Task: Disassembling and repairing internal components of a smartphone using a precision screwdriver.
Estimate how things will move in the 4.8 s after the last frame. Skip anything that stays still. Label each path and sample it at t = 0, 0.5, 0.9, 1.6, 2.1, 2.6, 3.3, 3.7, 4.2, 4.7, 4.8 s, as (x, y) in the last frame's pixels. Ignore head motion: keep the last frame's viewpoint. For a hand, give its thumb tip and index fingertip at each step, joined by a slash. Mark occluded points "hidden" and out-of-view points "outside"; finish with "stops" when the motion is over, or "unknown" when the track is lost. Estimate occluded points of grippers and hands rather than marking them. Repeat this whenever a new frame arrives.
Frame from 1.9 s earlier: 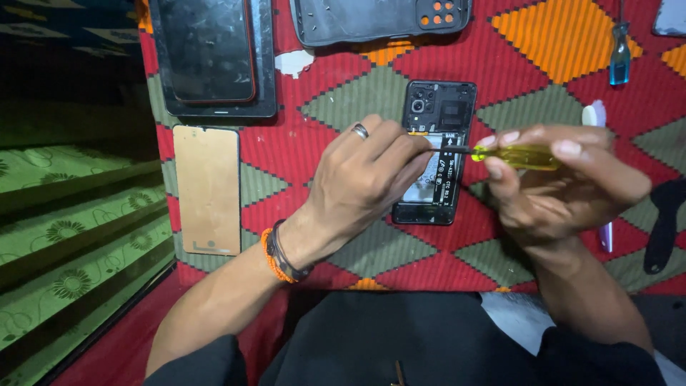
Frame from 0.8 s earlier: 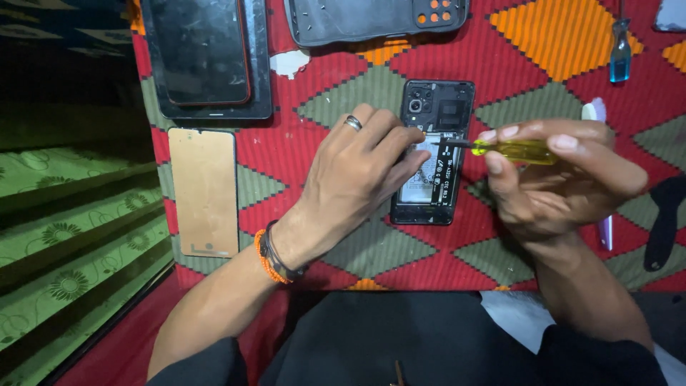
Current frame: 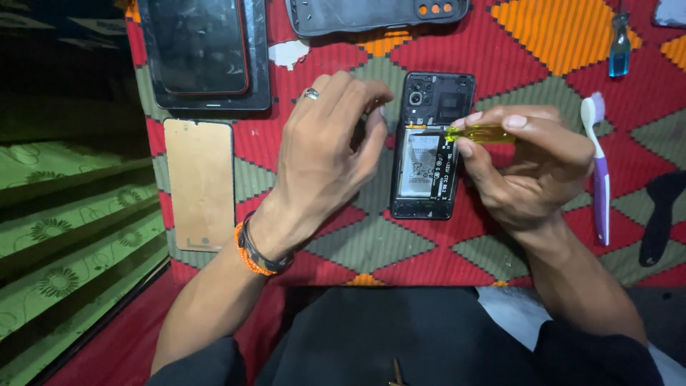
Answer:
yellow-handled screwdriver: (472, 134) (523, 120) (521, 130) (529, 133) (556, 148) (526, 169) (508, 171) (533, 165) (657, 41) (564, 41) (555, 50)
left hand: (376, 112)/(388, 98) (411, 147)/(415, 136) (416, 147)/(423, 130) (425, 156)/(430, 131) (416, 137)/(430, 126) (409, 146)/(425, 129) (406, 150)/(423, 130) (403, 126)/(416, 112) (432, 154)/(445, 100) stops
right hand: (469, 138)/(525, 125) (543, 112)/(620, 95) (530, 126)/(617, 114) (551, 126)/(630, 112) (577, 166)/(676, 156) (543, 182)/(648, 183) (508, 182)/(584, 167) (562, 177)/(635, 165) outside (565, 35)/(608, 11) (553, 43)/(597, 22)

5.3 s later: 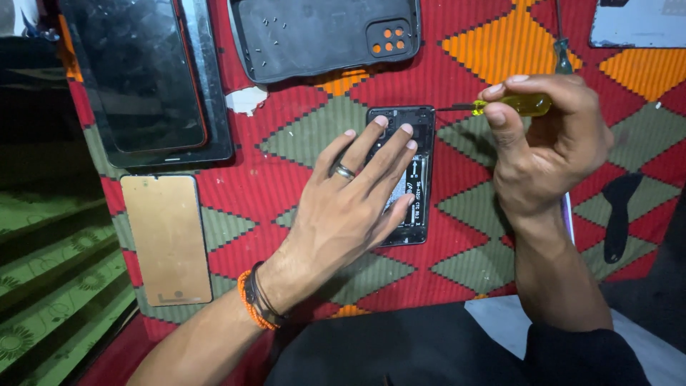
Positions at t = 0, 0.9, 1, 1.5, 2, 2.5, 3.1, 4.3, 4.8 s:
yellow-handled screwdriver: (493, 106) (475, 100) (473, 98) (472, 105) (476, 115) (478, 115) (469, 123) (475, 120) (465, 118)
left hand: (405, 191)/(408, 141) (407, 189)/(407, 140) (406, 189)/(409, 141) (406, 199)/(406, 150) (402, 174)/(410, 123) (396, 178)/(400, 127) (403, 191)/(407, 147) (386, 195)/(410, 161) (388, 196)/(409, 162)
right hand: (486, 104)/(520, 83) (450, 106)/(487, 69) (484, 105)/(490, 63) (487, 108)/(489, 79) (483, 116)/(494, 91) (496, 121)/(501, 97) (468, 121)/(497, 110) (506, 124)/(503, 92) (474, 117)/(486, 103)

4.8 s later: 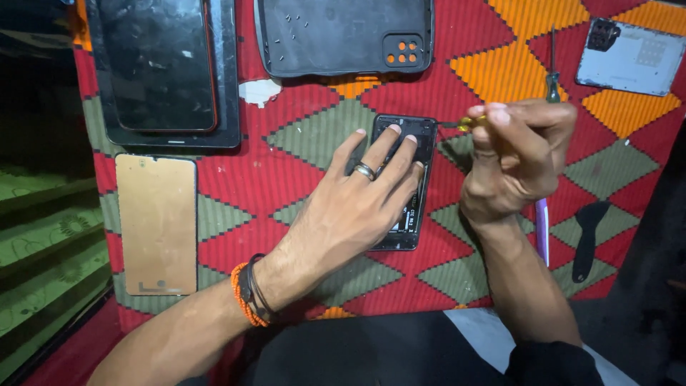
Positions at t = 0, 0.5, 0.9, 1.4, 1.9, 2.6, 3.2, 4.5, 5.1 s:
yellow-handled screwdriver: (474, 123) (481, 120) (480, 123) (472, 125) (483, 123) (480, 125) (478, 115) (481, 124) (542, 102)
left hand: (389, 193)/(413, 162) (388, 192)/(411, 163) (389, 191)/(412, 164) (392, 192)/(411, 163) (388, 194)/(412, 163) (386, 185)/(413, 153) (391, 174)/(408, 141) (388, 180)/(408, 145) (385, 185)/(408, 153)
right hand: (482, 123)/(496, 110) (506, 124)/(516, 99) (501, 130)/(502, 114) (487, 126)/(503, 108) (495, 129)/(511, 108) (485, 138)/(508, 116) (481, 144)/(516, 116) (493, 141)/(508, 118) (589, 147)/(588, 104)

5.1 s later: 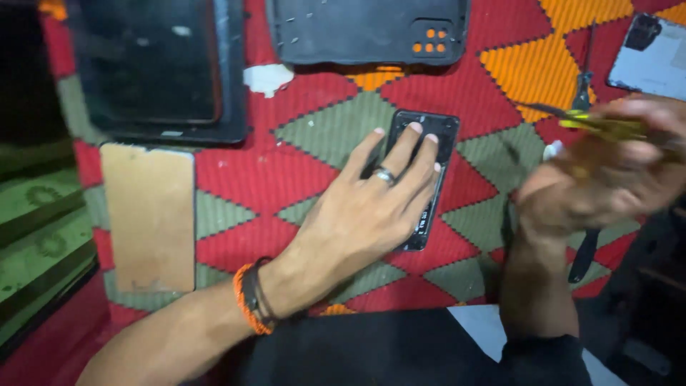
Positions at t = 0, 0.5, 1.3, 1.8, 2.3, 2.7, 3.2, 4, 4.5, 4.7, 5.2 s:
yellow-handled screwdriver: (590, 122) (489, 17) (459, 11) (521, 119) (488, 136) (484, 135) (482, 135) (478, 139) stops
left hand: (404, 192)/(432, 161) (416, 198)/(434, 166) (416, 193)/(430, 161) (424, 213)/(436, 186) (424, 206)/(439, 181) (422, 204)/(439, 183) (425, 209)/(438, 183) stops
right hand: (638, 178)/(641, 130) outside outside/(488, 13) (557, 138)/(571, 114) (523, 151)/(530, 131) (515, 150)/(522, 131) (512, 149)/(520, 130) (507, 152)/(515, 136) stops

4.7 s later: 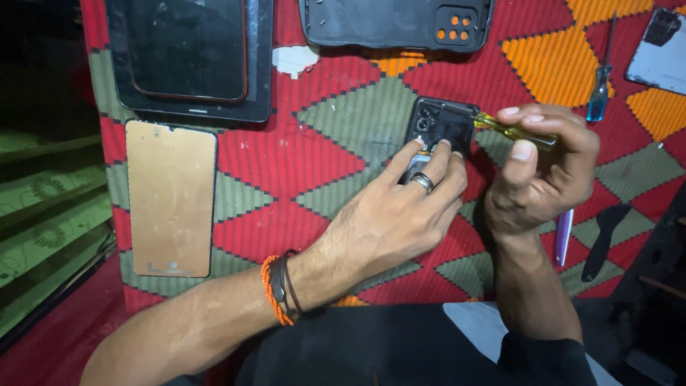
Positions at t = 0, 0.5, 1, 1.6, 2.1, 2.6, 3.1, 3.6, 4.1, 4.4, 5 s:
yellow-handled screwdriver: (498, 125) (497, 126) (496, 126) (479, 102) (538, 110) (585, 156) (583, 165) (598, 165) (583, 219) (574, 221) (573, 222)
left hand: (439, 193)/(453, 169) (442, 193)/(453, 169) (436, 195)/(449, 172) (435, 202)/(451, 177) (453, 198)/(457, 194) (474, 177)/(479, 153) (482, 187)/(496, 157) (477, 175)/(491, 153) (465, 179)/(487, 158) (464, 187)/(484, 169) (462, 190)/(483, 173)
right hand: (527, 137)/(536, 122) (526, 139)/(534, 124) (521, 135)/(531, 120) (495, 103)/(507, 84) (607, 119)/(618, 86) (664, 169)/(660, 137) (661, 174)/(659, 144) outside (649, 281)/(662, 228) (631, 284)/(652, 235) (637, 280)/(648, 234)

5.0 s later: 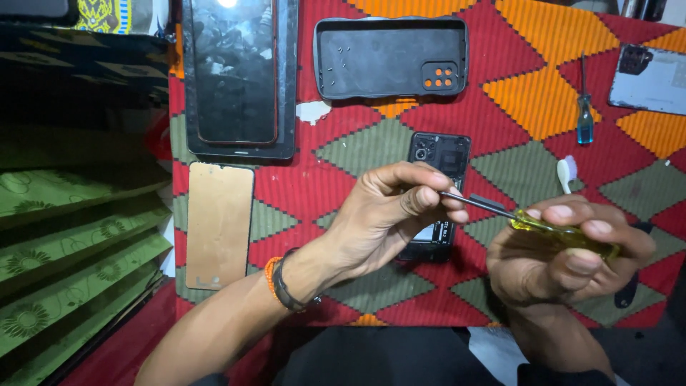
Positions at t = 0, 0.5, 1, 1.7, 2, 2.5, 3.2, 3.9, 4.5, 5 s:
yellow-handled screwdriver: (531, 223) (529, 221) (528, 214) (556, 144) (485, 136) (469, 139) (463, 139) (461, 143) stops
left hand: (426, 197)/(438, 183) (428, 195)/(440, 179) (427, 190)/(443, 175) (434, 205)/(442, 167) (427, 208)/(430, 166) stops
right hand: (586, 266)/(594, 229) (584, 263)/(593, 229) (584, 260)/(591, 222) (595, 140)/(603, 120) (502, 132)/(519, 119) (482, 134)/(498, 122) (471, 137)/(489, 124) (470, 139)/(487, 125) (469, 140)/(486, 127) (464, 145)/(484, 131)

